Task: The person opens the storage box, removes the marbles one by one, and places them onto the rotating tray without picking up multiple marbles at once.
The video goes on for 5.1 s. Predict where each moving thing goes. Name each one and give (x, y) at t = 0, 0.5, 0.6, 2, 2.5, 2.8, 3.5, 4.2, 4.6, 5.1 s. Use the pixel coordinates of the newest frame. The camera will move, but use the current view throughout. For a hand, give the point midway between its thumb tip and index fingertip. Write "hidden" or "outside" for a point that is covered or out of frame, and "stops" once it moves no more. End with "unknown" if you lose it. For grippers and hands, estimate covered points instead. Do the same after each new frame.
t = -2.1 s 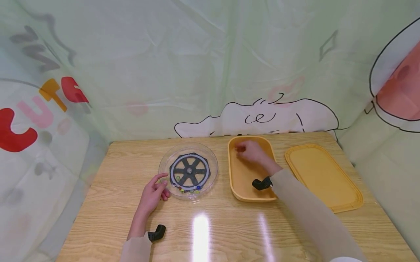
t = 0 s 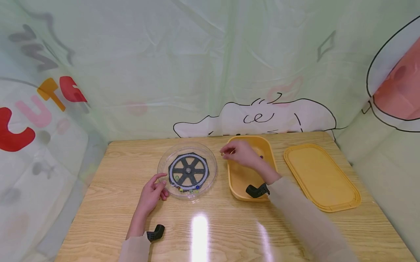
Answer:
yellowish glass marble: (222, 155) (214, 162) (211, 164) hidden hidden hidden hidden hidden hidden hidden
right hand: (232, 155) (222, 163) (220, 165) (207, 172) (210, 169) (220, 160) (252, 156) (254, 162) (257, 173) (261, 184)

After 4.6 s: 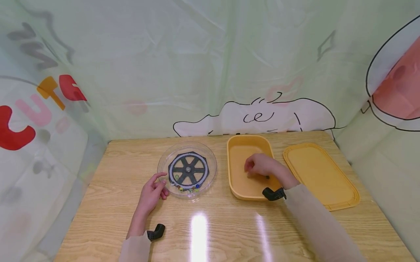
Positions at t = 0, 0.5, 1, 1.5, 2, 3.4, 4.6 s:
blue glass marble: (268, 177) (268, 177) (268, 177) (268, 177) (268, 177) (245, 188) (227, 168)
right hand: (256, 172) (261, 184) (263, 192) (257, 191) (262, 191) (257, 193) (236, 171)

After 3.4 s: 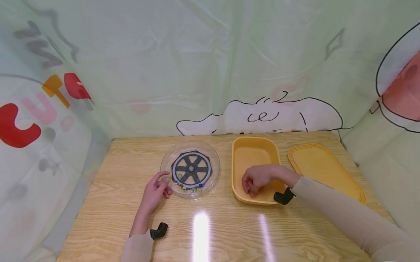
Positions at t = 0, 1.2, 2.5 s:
blue glass marble: (249, 191) (229, 169) (207, 171)
right hand: (261, 194) (239, 171) (215, 171)

